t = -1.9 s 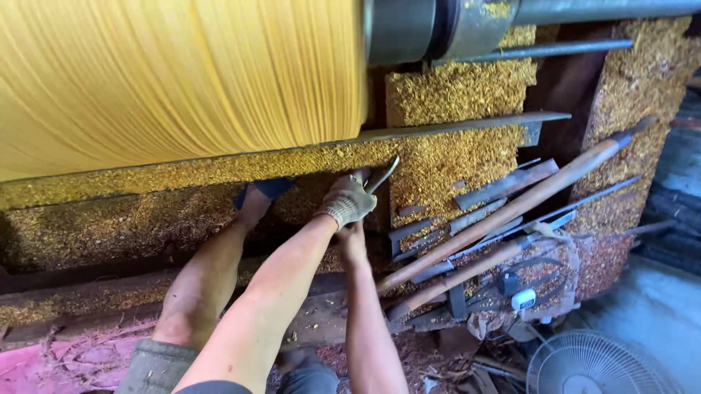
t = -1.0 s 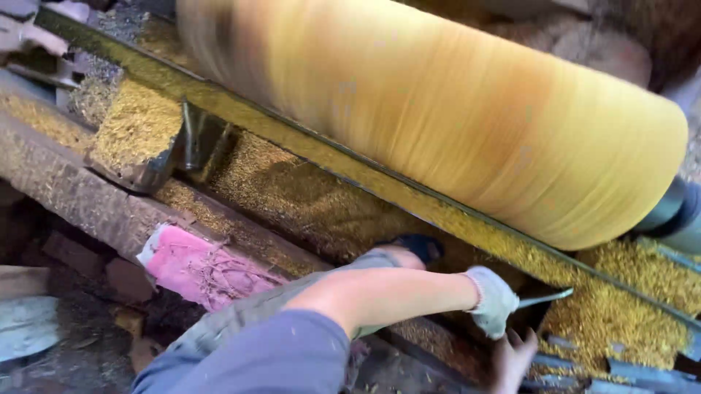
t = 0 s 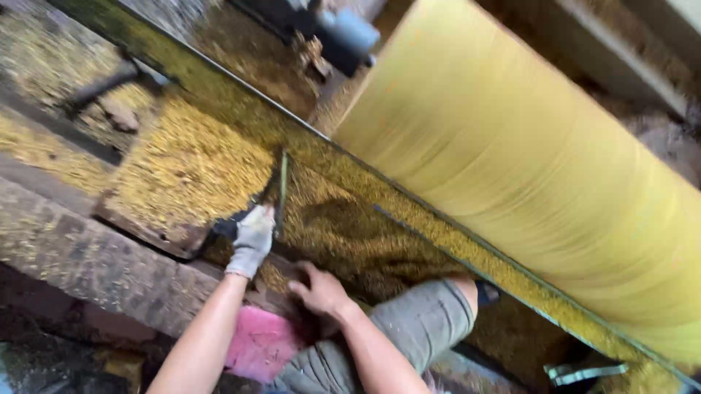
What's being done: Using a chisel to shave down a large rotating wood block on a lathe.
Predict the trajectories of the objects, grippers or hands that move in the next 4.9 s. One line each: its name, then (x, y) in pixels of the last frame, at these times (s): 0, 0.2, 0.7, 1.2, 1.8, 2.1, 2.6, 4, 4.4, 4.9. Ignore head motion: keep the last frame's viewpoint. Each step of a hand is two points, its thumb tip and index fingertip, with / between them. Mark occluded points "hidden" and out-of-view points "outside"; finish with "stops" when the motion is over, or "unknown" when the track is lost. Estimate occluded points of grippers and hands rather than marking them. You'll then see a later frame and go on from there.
left hand: (270, 211)/(272, 215) (269, 220)/(267, 218) (259, 179)/(222, 157) (249, 172)/(221, 152) (268, 235)/(275, 234) (275, 233)/(277, 232) (280, 235)/(285, 236) (274, 18)/(234, 62) (292, 155)/(274, 165) (293, 213)/(287, 213)
right hand: (290, 286)/(299, 263) (291, 286)/(301, 264) (295, 276)/(302, 259) (295, 270)/(298, 257) (273, 239)/(278, 234) (272, 231)/(270, 231) (275, 232)/(273, 237) (285, 235)/(287, 237) (286, 239)/(287, 233) (294, 243)/(306, 232)

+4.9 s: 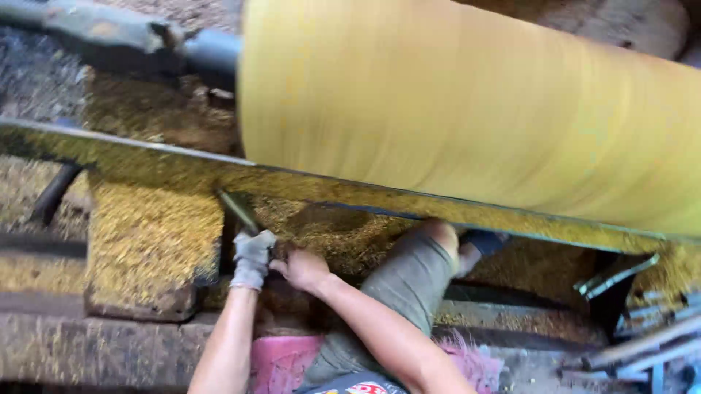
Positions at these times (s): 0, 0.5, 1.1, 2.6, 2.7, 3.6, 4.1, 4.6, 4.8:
long flat metal chisel: hidden hidden (624, 298) (562, 304) (560, 302) (563, 297) (566, 296) (573, 297) (571, 297)
dark metal clamp lever: (240, 213) (264, 232) hidden hidden hidden hidden hidden hidden hidden
left hand: (269, 235)/(264, 236) (343, 244)/(337, 239) (691, 384)/outside (598, 258)/(601, 264) (582, 247)/(587, 253) (558, 218)/(565, 227) (562, 221)/(573, 227) (571, 226)/(574, 233) (565, 229)/(567, 234)
right hand: (276, 265)/(286, 249) (423, 303)/(428, 291) (604, 293)/(625, 303) (537, 362)/(532, 359) (549, 361)/(541, 361) (579, 348)/(562, 354) (579, 348)/(562, 355) (585, 352)/(571, 356) (586, 353)/(570, 354)

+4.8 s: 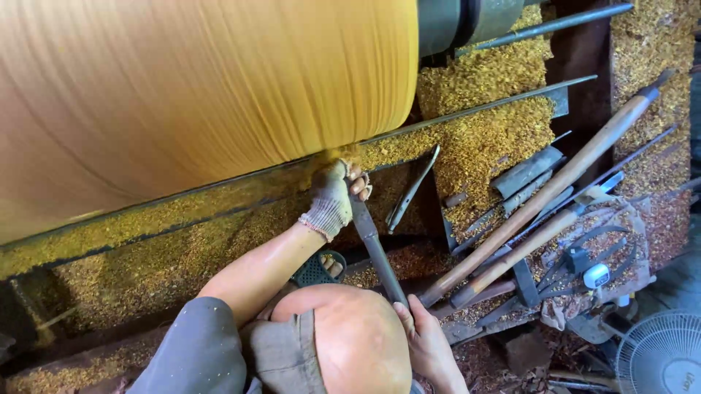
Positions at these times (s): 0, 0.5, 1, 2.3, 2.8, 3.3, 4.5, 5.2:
long flat metal chisel: (371, 241) (371, 240) (362, 242) (380, 237) (388, 234) (380, 237) (390, 232) (374, 239)
left hand: (346, 161)/(347, 166) (343, 161)/(347, 167) (339, 159)/(339, 170) (362, 154)/(362, 164) (359, 156)/(368, 164) (360, 155)/(362, 163) (369, 158)/(368, 165) (351, 160)/(353, 168)
right hand: (395, 305)/(393, 308) (394, 304)/(391, 310) (382, 307)/(379, 309) (399, 302)/(401, 313) (414, 297)/(413, 305) (402, 300)/(404, 310) (412, 294)/(412, 304) (393, 302)/(396, 311)

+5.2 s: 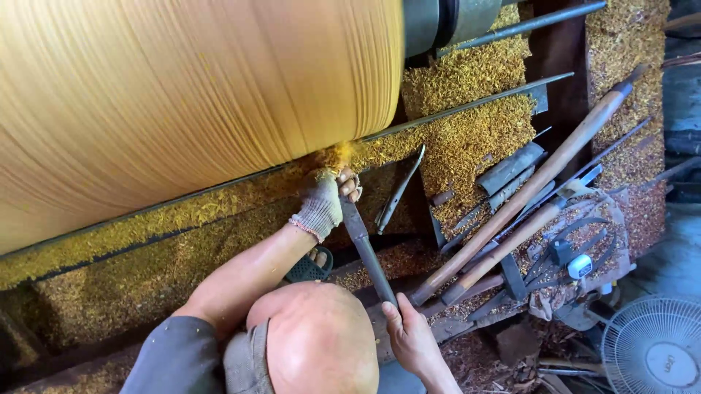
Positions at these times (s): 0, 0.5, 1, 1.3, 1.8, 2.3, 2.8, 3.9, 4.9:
long flat metal chisel: (363, 241) (344, 248) (338, 249) (339, 250) (344, 247) (349, 249) (355, 246) (372, 240) (392, 235)
left hand: (338, 162)/(340, 170) (319, 162)/(324, 173) (317, 165)/(319, 177) (314, 166)/(320, 177) (322, 162)/(328, 172) (326, 166)/(327, 176) (334, 166)/(335, 176) (350, 163)/(354, 166) (364, 162)/(368, 165)
right hand: (383, 303)/(387, 311) (366, 311)/(369, 318) (357, 313)/(360, 314) (357, 312)/(361, 315) (365, 310)/(368, 319) (371, 310)/(373, 317) (376, 310)/(378, 319) (393, 301)/(394, 311) (416, 293)/(416, 299)

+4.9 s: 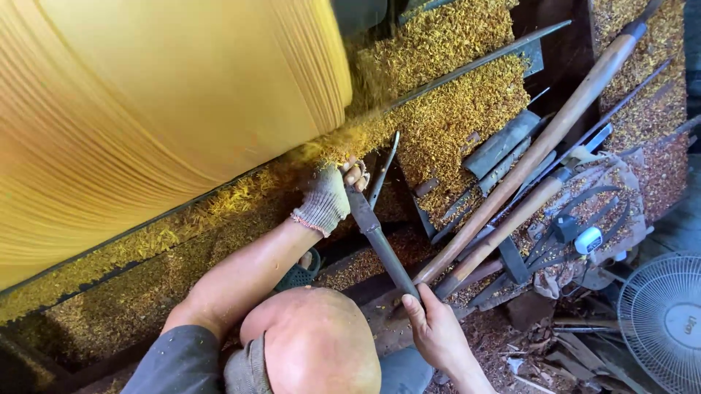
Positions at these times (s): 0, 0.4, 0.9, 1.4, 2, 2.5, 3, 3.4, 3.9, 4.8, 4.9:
long flat metal chisel: (376, 233) (381, 230) (393, 223) (393, 221) (375, 232) (362, 239) (346, 246) (329, 254) (313, 261) (304, 268) (305, 268)
left hand: (340, 154)/(343, 157) (347, 149)/(350, 157) (357, 135)/(363, 140) (359, 132)/(368, 133) (338, 142)/(346, 149) (327, 152)/(334, 156) (311, 167)/(314, 172) (295, 173)/(297, 183) (280, 176)/(288, 181) (265, 181)/(273, 192) (266, 179)/(274, 192)
right hand: (405, 296)/(407, 299) (409, 292)/(411, 295) (422, 283)/(427, 291) (423, 281)/(427, 285) (402, 291)/(407, 299) (388, 299)/(394, 307) (372, 309)/(379, 314) (355, 315)/(364, 320) (341, 324)/(349, 330) (329, 329)/(339, 334) (329, 329)/(340, 333)

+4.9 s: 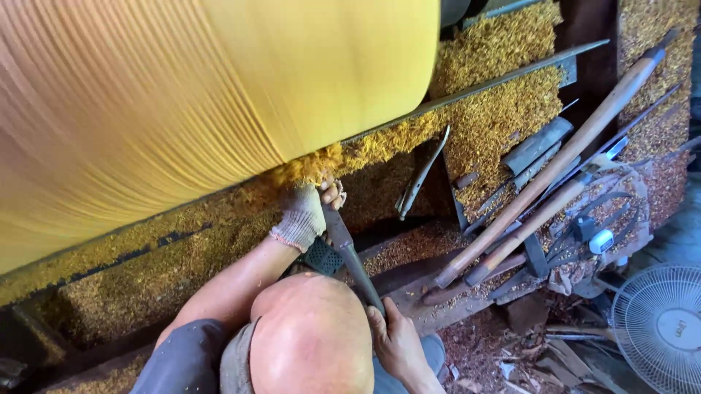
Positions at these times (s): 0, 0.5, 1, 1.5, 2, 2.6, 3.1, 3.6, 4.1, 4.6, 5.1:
long flat metal chisel: (347, 250) (354, 247) (367, 241) (378, 237) (394, 231) (420, 221) (436, 212) (424, 215) (409, 220) (396, 228) (378, 235)
left hand: (314, 163)/(321, 176) (314, 166)/(328, 172) (343, 159)/(347, 167) (356, 151)/(365, 157) (371, 148)/(380, 148) (400, 137)/(410, 134) (412, 127)/(419, 135) (402, 130)/(410, 134) (387, 138)/(393, 139) (370, 147)/(375, 151) (351, 156)/(357, 161)
right hand: (370, 307)/(376, 313) (376, 305)/(382, 313) (390, 300)/(392, 299) (401, 296)/(405, 305) (417, 288)/(422, 299) (444, 277)/(443, 285) (458, 270)/(459, 282) (448, 272)/(447, 278) (432, 278)/(434, 287) (420, 284)/(423, 295) (403, 291)/(407, 302)

